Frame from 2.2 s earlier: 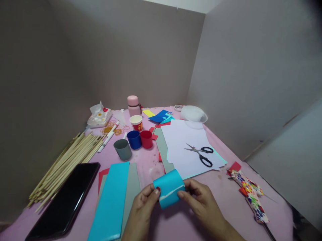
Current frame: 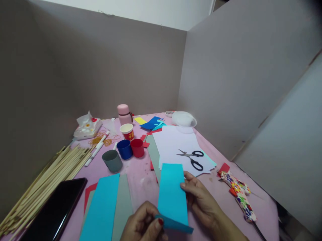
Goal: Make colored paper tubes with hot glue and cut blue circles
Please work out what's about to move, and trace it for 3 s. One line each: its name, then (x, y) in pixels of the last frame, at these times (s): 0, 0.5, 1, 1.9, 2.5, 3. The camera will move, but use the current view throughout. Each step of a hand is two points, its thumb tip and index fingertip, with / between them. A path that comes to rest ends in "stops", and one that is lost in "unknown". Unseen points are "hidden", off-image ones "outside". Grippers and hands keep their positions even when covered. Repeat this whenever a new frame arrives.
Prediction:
turquoise paper strip: (173, 197) (167, 208) (166, 202) (163, 193) (160, 194) (160, 196)
right hand: (179, 185)/(177, 175) (173, 199)/(165, 193) (176, 198)/(170, 185) (173, 193)/(175, 204) (171, 196)/(171, 204) (178, 184)/(173, 195)

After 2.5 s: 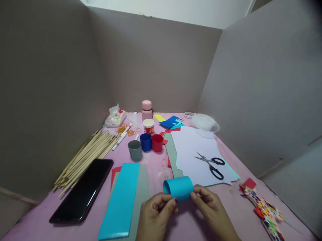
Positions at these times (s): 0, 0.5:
left hand: (177, 198)/(177, 205) (170, 190)/(168, 191)
right hand: (190, 193)/(188, 200) (198, 183)/(190, 192)

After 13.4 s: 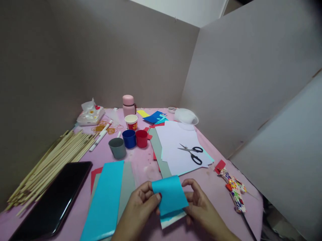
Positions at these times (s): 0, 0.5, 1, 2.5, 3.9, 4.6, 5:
turquoise paper strip: (171, 199) (166, 192) (162, 191) (163, 189) stops
left hand: (167, 192)/(163, 197) (158, 184)/(156, 189) (154, 182)/(152, 187) (158, 182)/(154, 188) (159, 183)/(155, 189) (159, 184)/(155, 191) (160, 185)/(156, 192)
right hand: (179, 203)/(181, 191) (180, 209)/(175, 207) (176, 197)/(174, 199) (172, 194)/(176, 180) (170, 192)/(171, 191) (172, 192)/(173, 184) (172, 191)/(174, 182)

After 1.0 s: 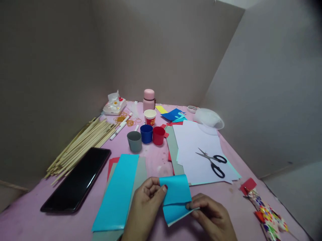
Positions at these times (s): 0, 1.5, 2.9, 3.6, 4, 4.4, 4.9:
turquoise paper strip: (176, 197) (177, 195) (178, 195) stops
left hand: (168, 185)/(165, 190) (173, 187)/(167, 191) (174, 188)/(169, 193) (174, 189)/(168, 195) (174, 190)/(170, 197) (176, 190)/(176, 195) (173, 188)/(166, 202)
right hand: (193, 210)/(190, 211) (186, 203)/(192, 188) (185, 200)/(185, 198) (187, 200)/(188, 191) (187, 199)/(189, 189) (190, 196)/(192, 187) (192, 200)/(195, 185)

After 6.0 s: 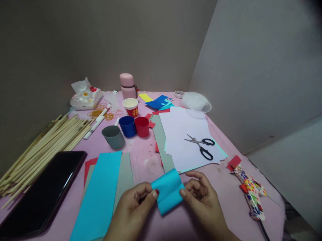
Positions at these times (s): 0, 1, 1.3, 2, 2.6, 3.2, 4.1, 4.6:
turquoise paper strip: (169, 191) (170, 190) (168, 182) (168, 193) (161, 185) (155, 182) (155, 181) (159, 184)
left hand: (160, 189)/(153, 206) (160, 185)/(160, 198) (159, 181)/(158, 185) (168, 192)/(169, 199) (160, 184)/(164, 192) (156, 188)/(156, 198) (155, 186)/(155, 203) (161, 187)/(161, 194)
right hand: (181, 187)/(186, 176) (183, 188)/(188, 178) (183, 197)/(187, 185) (184, 208)/(180, 210) (182, 193)/(184, 190) (163, 204)/(160, 199) (173, 203)/(169, 206) (176, 181)/(168, 177)

